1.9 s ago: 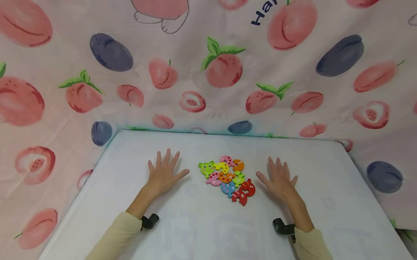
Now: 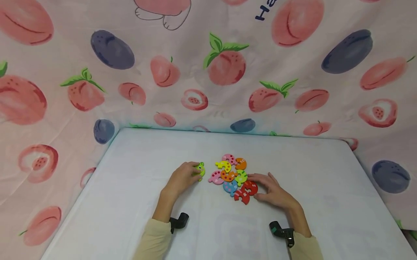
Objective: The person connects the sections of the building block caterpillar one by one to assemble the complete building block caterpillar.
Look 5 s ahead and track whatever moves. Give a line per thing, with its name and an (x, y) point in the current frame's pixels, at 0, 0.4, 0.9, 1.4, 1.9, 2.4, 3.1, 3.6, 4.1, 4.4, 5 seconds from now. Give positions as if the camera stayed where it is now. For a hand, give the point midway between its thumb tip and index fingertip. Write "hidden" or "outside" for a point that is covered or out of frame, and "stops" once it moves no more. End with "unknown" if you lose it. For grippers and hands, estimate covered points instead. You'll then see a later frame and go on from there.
green caterpillar head block: (199, 170) (197, 170) (196, 171) (190, 169) stops
red caterpillar segment: (250, 188) (253, 186) (256, 182) (258, 178) (254, 173) (210, 173) (197, 175) stops
left hand: (203, 175) (203, 172) (202, 171) (194, 170) stops
right hand: (251, 187) (251, 186) (253, 182) (256, 177) (251, 172) (209, 172) (196, 173) stops

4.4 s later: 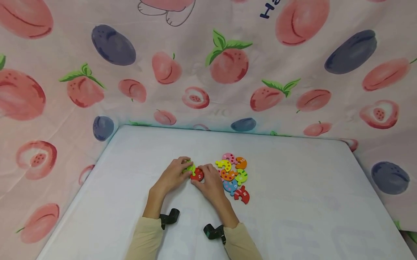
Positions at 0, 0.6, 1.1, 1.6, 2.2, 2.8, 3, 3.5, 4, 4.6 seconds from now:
green caterpillar head block: (189, 168) (189, 168) (190, 169) (193, 169) (188, 159) stops
left hand: (194, 168) (195, 168) (197, 170) (202, 175) (198, 165) stops
right hand: (196, 173) (196, 174) (197, 175) (226, 162) (234, 164) (228, 177) (229, 176) (233, 168) (229, 169) (227, 171)

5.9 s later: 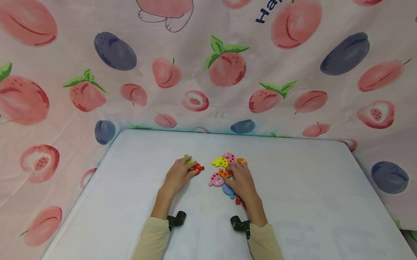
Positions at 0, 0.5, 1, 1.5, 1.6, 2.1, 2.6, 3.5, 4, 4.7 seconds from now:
green caterpillar head block: hidden (188, 159) (187, 160) (186, 160) (186, 160) (182, 160) stops
red caterpillar segment: hidden (196, 169) (195, 170) (194, 170) (193, 170) (188, 170) stops
orange dotted caterpillar segment: (225, 173) (225, 175) (224, 172) (216, 174) (215, 174) (200, 172) (197, 168) stops
right hand: (225, 174) (224, 175) (221, 172) (213, 172) (213, 172) (199, 170) (197, 170) (199, 171) (210, 179) (213, 177)

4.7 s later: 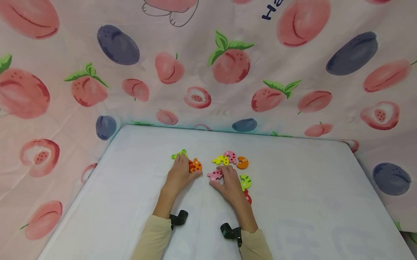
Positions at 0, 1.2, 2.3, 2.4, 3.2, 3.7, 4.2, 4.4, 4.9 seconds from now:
pink dotted caterpillar segment: (216, 176) (222, 172) (221, 167) (216, 165) (195, 158) stops
right hand: (214, 175) (226, 163) (223, 162) (218, 160) (196, 153) stops

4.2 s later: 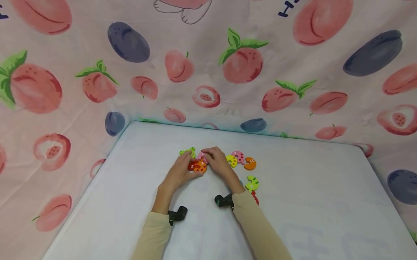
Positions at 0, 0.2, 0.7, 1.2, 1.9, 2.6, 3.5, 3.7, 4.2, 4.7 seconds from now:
pink dotted caterpillar segment: (203, 157) (203, 157) (203, 157) (203, 158) (206, 166) stops
right hand: (204, 152) (204, 152) (204, 153) (203, 155) (213, 160) (253, 172) (257, 173) (258, 173) (261, 173) (260, 177)

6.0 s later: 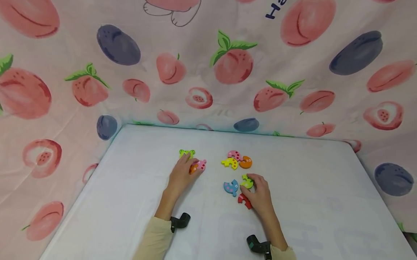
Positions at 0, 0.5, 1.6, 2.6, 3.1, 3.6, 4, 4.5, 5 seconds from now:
green striped caterpillar segment: (248, 181) (253, 179) (253, 180) (208, 159) stops
right hand: (244, 180) (251, 179) (251, 178) (206, 158) (206, 160) (231, 166) (246, 170) (262, 168) (258, 166)

